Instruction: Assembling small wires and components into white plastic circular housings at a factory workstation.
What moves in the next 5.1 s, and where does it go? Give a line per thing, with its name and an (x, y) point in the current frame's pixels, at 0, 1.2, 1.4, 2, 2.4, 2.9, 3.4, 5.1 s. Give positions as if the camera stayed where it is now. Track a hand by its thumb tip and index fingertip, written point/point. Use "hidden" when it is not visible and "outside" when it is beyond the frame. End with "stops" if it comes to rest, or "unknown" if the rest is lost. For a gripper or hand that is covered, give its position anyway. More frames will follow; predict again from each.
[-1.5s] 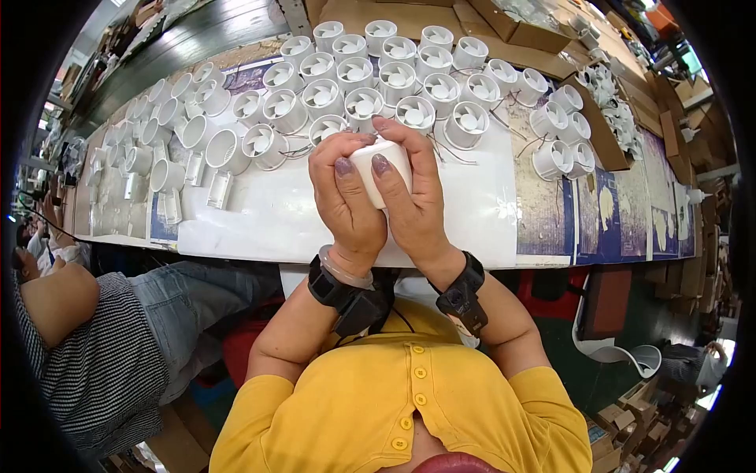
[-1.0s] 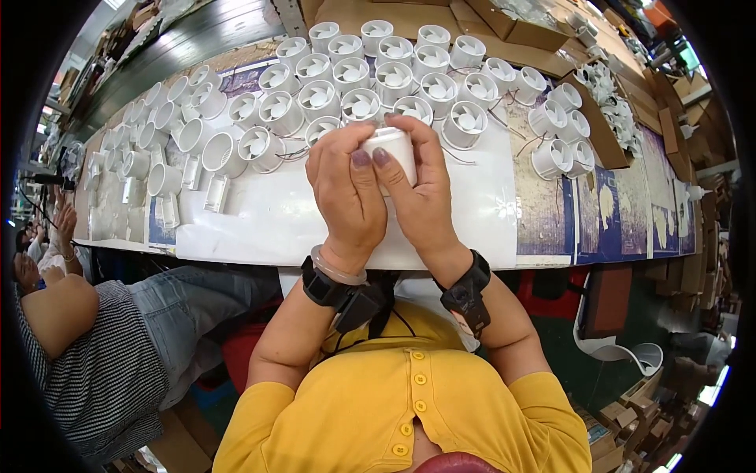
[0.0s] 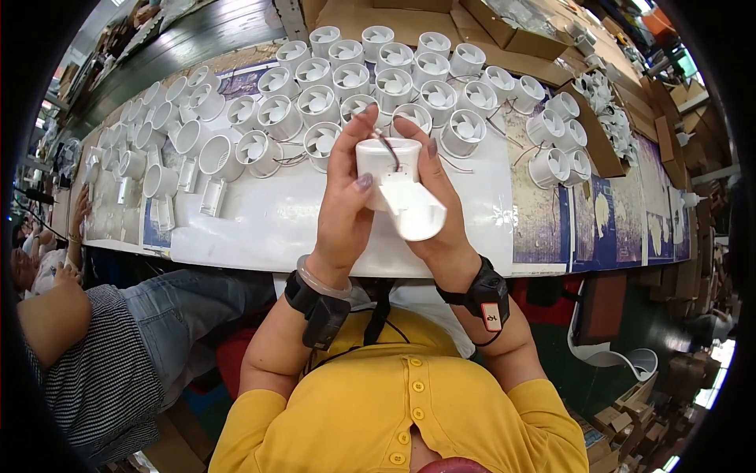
white handheld fan assembly with wires: (392, 177) (414, 176) (439, 165) (368, 186) (370, 189) (394, 192) (376, 212) (140, 209)
left hand: (382, 174)/(365, 116) (390, 171)/(387, 136) (403, 178)/(373, 129) (327, 162)/(367, 144) (334, 163)/(363, 151) (329, 168)/(373, 163) (364, 235)/(360, 205) (216, 213)/(173, 203)
right hand: (429, 144)/(401, 117) (448, 142)/(427, 138) (470, 133)/(452, 127) (397, 187)/(385, 141) (390, 205)/(381, 146) (404, 203)/(398, 159) (386, 217)/(368, 187) (404, 200)/(395, 190)

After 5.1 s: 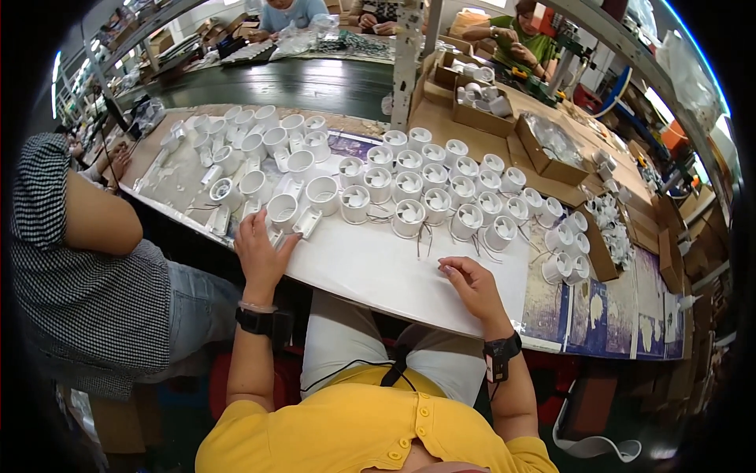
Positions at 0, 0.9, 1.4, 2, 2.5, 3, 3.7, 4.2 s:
white fan housing with grille and handle: (282, 213) (290, 206) (309, 203) (324, 203) (333, 219) (435, 271) (442, 259) (434, 254)
left hand: (292, 236)/(259, 209) (309, 223)/(278, 179) (329, 221)/(295, 176) (339, 220)/(304, 178) (337, 235)/(313, 200) (440, 283)/(428, 239) (434, 281)/(426, 234) (420, 268)/(413, 234)
right hand: (449, 271)/(443, 263) (448, 274)/(443, 265) (448, 274)/(444, 266) (447, 276)/(442, 267) (448, 269)/(442, 256) (442, 279)/(448, 242) (436, 283)/(436, 269) (446, 269)/(450, 258)

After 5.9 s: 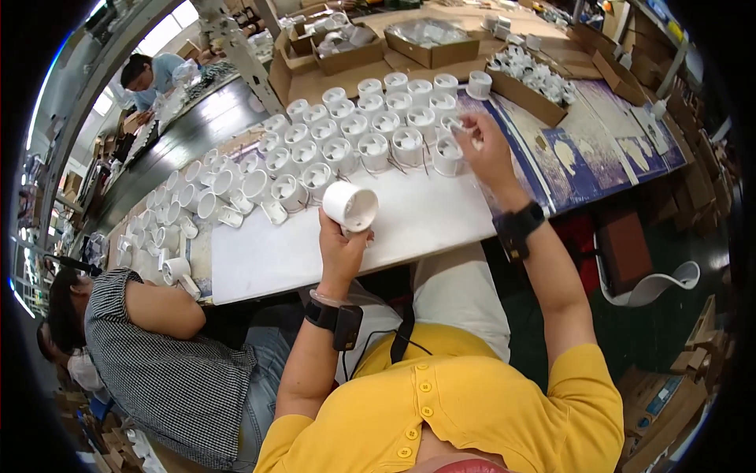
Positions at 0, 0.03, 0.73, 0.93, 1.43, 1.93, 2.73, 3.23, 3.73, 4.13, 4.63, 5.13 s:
white fan housing with grille and handle: (350, 206) (355, 205) (350, 213) (363, 206) (360, 207) (354, 205) (359, 204) (362, 204) (359, 204) (338, 207) (319, 191) (341, 185)
white fan motor insert with wires: (454, 128) (459, 130) (401, 194) (403, 202) (401, 196) (414, 173) (400, 191) (396, 200) (397, 204) (378, 208) (363, 193) (377, 201)
left hand: (367, 223)/(347, 199) (370, 223)/(349, 198) (370, 229)/(344, 201) (379, 229)/(349, 197) (377, 228)/(348, 196) (373, 224)/(347, 194) (374, 222)/(354, 195) (383, 223)/(361, 195) (385, 222)/(360, 195) (366, 218)/(358, 203) (349, 199)/(346, 188) (365, 200)/(355, 187)
right hand: (459, 126)/(463, 113) (458, 137)/(463, 123) (403, 213)/(406, 171) (411, 223)/(407, 181) (404, 221)/(403, 185) (410, 187)/(413, 166) (398, 207)/(399, 184) (394, 228)/(396, 190) (393, 226)/(396, 187) (398, 225)/(398, 197) (405, 224)/(395, 215) (407, 241)/(407, 246)

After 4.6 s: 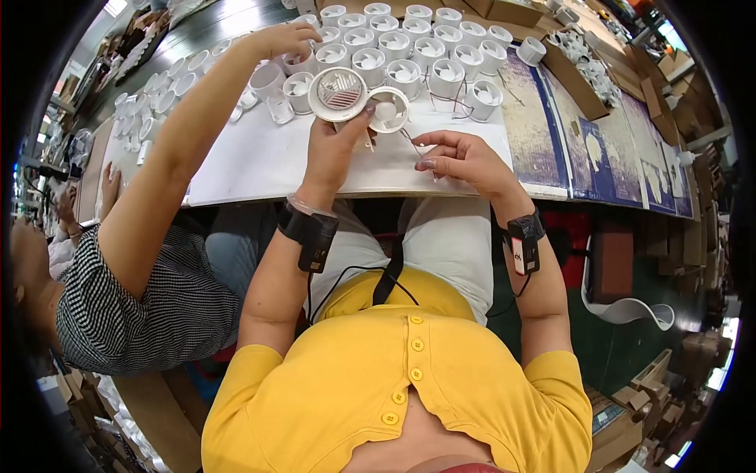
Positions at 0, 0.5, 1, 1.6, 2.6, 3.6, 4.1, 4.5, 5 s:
white fan housing with grille and handle: (338, 96) (364, 96) (379, 103) (359, 99) (369, 108) (374, 111) (379, 103) stops
white fan motor insert with wires: (387, 110) (398, 125) (418, 133) (413, 140) (461, 74) (431, 94) (432, 111) (434, 128) (428, 132)
left hand: (370, 112)/(369, 100) (386, 119)/(378, 103) (399, 131)/(390, 100) (378, 124)/(361, 100) (369, 131)/(365, 107) (364, 140)/(359, 101) (375, 130)/(364, 104) (382, 133)/(366, 103) (385, 127)/(363, 96)
right hand: (426, 156)/(414, 143) (423, 174)/(419, 180) (425, 153)/(422, 125) (427, 164)/(423, 130) (471, 106)/(472, 77) (423, 128)/(442, 85) (421, 139)/(445, 103) (423, 157)/(453, 111) (424, 154)/(440, 127)

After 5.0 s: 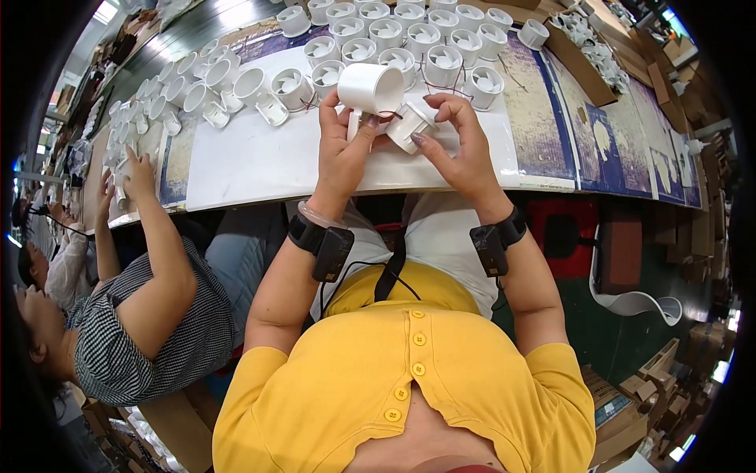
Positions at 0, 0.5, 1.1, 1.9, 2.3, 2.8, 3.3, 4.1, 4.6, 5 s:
white fan housing with grille and handle: (370, 90) (372, 94) (361, 95) (354, 88) (357, 89) (365, 96) stops
white fan motor insert with wires: (412, 125) (414, 141) (414, 148) stops
left hand: (375, 118)/(350, 87) (378, 124)/(347, 91) (372, 124)/(344, 95) (363, 116)/(341, 97) (365, 118)/(344, 97) (366, 128)/(349, 104) (367, 128)/(348, 103) (364, 133)/(354, 103) (363, 133)/(357, 107) (362, 132)/(360, 107)
right hand: (418, 144)/(433, 115) (399, 132)/(393, 115) (385, 123)/(371, 123) (381, 126)/(372, 125) (403, 114)/(404, 102) (400, 113)/(404, 107) (392, 117)/(395, 108) (393, 126)/(387, 116) (392, 129)/(382, 119) (391, 137)/(381, 127)

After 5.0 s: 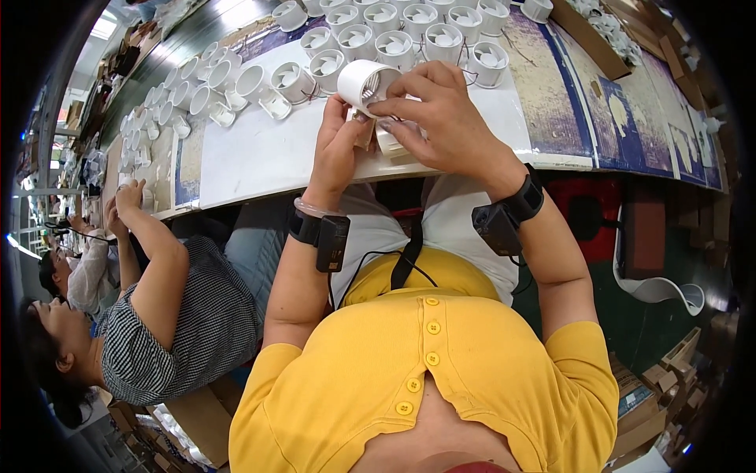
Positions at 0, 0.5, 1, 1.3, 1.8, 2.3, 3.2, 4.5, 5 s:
white fan housing with grille and handle: (366, 86) (369, 85) (391, 83) (393, 84) (401, 84) (356, 80) (408, 109) (401, 117) (410, 125)
white fan motor insert with wires: (395, 137) (395, 137) (395, 137) (395, 137) (395, 137) (390, 111) (406, 98) (387, 108) (403, 113)
left hand: (364, 117)/(361, 92) (373, 120)/(368, 94) (392, 118)/(380, 83) (393, 119)/(378, 82) (397, 116)/(379, 80) (353, 110)/(344, 85) (402, 129)/(386, 105) (395, 145)/(397, 139) (402, 154)/(400, 143)
right hand: (392, 120)/(381, 110) (394, 117)/(386, 106) (413, 113)/(410, 106) (416, 114)/(411, 107) (418, 114)/(412, 106) (401, 133)/(410, 76) (429, 108)/(395, 75) (412, 120)/(381, 101) (422, 136)/(397, 86)

